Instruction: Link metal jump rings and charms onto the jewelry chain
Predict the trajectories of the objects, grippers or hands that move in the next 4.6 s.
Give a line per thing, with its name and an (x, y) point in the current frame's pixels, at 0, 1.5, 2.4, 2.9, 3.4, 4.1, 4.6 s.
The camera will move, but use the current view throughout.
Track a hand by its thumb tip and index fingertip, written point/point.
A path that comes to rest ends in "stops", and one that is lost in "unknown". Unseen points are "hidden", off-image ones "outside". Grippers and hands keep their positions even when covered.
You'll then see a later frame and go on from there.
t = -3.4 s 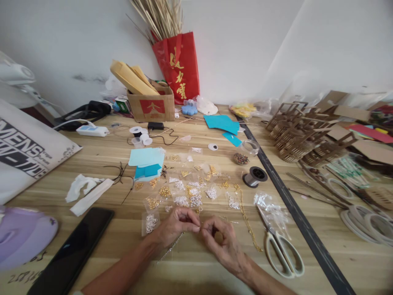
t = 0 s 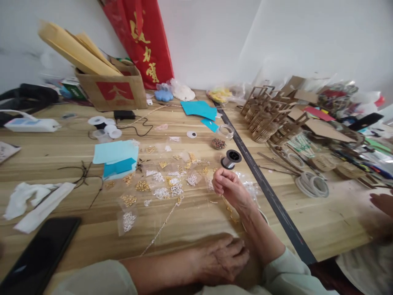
thin gold beaded chain: (164, 224) hidden hidden (161, 230) (179, 205) hidden hidden
right hand: (217, 176)/(220, 182) (191, 201)/(194, 204) (190, 201)/(193, 205) (192, 199)/(193, 207) (185, 207)/(183, 212) stops

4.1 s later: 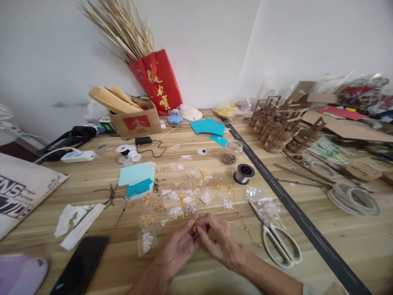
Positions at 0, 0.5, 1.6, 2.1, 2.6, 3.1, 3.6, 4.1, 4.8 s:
thin gold beaded chain: hidden hidden hidden hidden hidden hidden (174, 262) (179, 233) (178, 232)
left hand: (196, 221)/(194, 224) (198, 222)/(198, 223) (196, 223)/(196, 224) (196, 223)/(195, 225) (196, 223)/(198, 225) (196, 224)/(196, 227) (196, 224)/(195, 232) (197, 226)/(196, 231) (193, 223)/(193, 229)
right hand: (198, 228)/(197, 232) (197, 229)/(197, 233) (199, 229)/(199, 235) (199, 229)/(199, 235) (199, 229)/(199, 235) (198, 228)/(197, 234) (198, 230)/(197, 234) (196, 234)/(197, 231) (206, 214)/(204, 219)

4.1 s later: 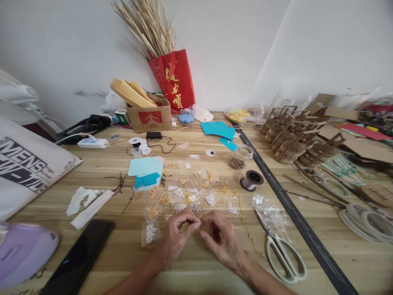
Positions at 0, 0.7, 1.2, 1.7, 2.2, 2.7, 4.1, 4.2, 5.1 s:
thin gold beaded chain: (184, 229) (183, 227) (184, 228) (186, 227) (190, 230) hidden hidden hidden (200, 223)
right hand: (201, 232)/(201, 229) (213, 214)/(210, 219) (202, 228)/(201, 227) (211, 218)/(210, 224) (231, 206)/(231, 209) (228, 206)/(228, 212) (206, 221)/(208, 228) (205, 222)/(208, 228) (205, 226)/(206, 235)

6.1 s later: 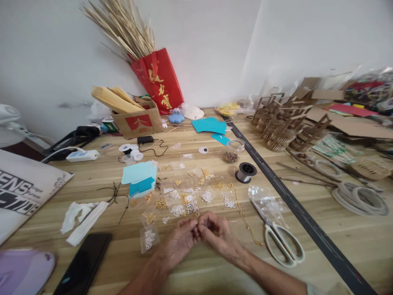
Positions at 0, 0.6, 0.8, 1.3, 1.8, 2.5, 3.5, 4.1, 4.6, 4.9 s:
thin gold beaded chain: (189, 238) (177, 255) (177, 255) (177, 256) (195, 226) (176, 262) (177, 258) (182, 247) stops

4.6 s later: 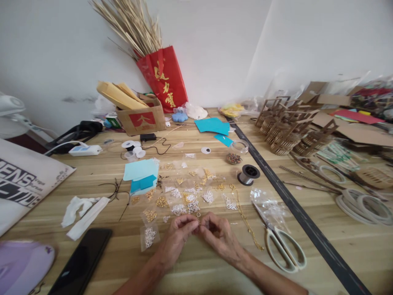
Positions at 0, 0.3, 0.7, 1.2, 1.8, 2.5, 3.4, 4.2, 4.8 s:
thin gold beaded chain: (183, 247) (184, 244) (196, 227) hidden hidden hidden (176, 261) (177, 258) (179, 247)
left hand: (199, 223)/(198, 226) (200, 225)/(198, 229) (198, 222)/(195, 225) (199, 224)/(196, 226) (199, 224)/(197, 226) (200, 225)/(198, 227) (199, 225)/(197, 230) (200, 227)/(198, 232) (193, 220)/(190, 227)
right hand: (199, 227)/(202, 234) (198, 228)/(203, 236) (200, 229)/(202, 237) (201, 232)/(202, 239) (201, 231)/(202, 238) (201, 229)/(203, 236) (200, 231)/(200, 232) (198, 235)/(200, 232) (227, 201)/(221, 209)

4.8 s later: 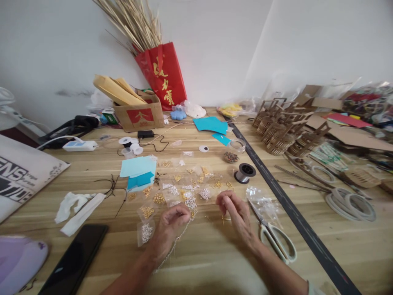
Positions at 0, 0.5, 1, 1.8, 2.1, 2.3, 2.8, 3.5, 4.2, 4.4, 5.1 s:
thin gold beaded chain: (176, 242) (174, 251) (170, 256) (169, 258) (171, 259) (171, 261) (172, 260) (171, 258) (171, 257) (170, 257) (184, 235)
left hand: (190, 215)/(187, 222) (195, 223)/(193, 230) (197, 222)/(197, 225) (197, 223)/(198, 228) (198, 224)/(198, 228) (198, 224)/(199, 229) (199, 222)/(200, 226) (199, 221)/(200, 225) (199, 221)/(199, 226) (199, 221)/(199, 225) (199, 229)/(192, 238)
right hand: (224, 198)/(218, 205) (195, 231)/(194, 233) (224, 203)/(223, 201) (232, 198)/(231, 201) (228, 198)/(227, 202) (226, 198)/(225, 201) (224, 200)/(222, 202) (222, 201)/(219, 200) (222, 201)/(221, 200) (220, 204)/(219, 203) (197, 232)/(198, 238)

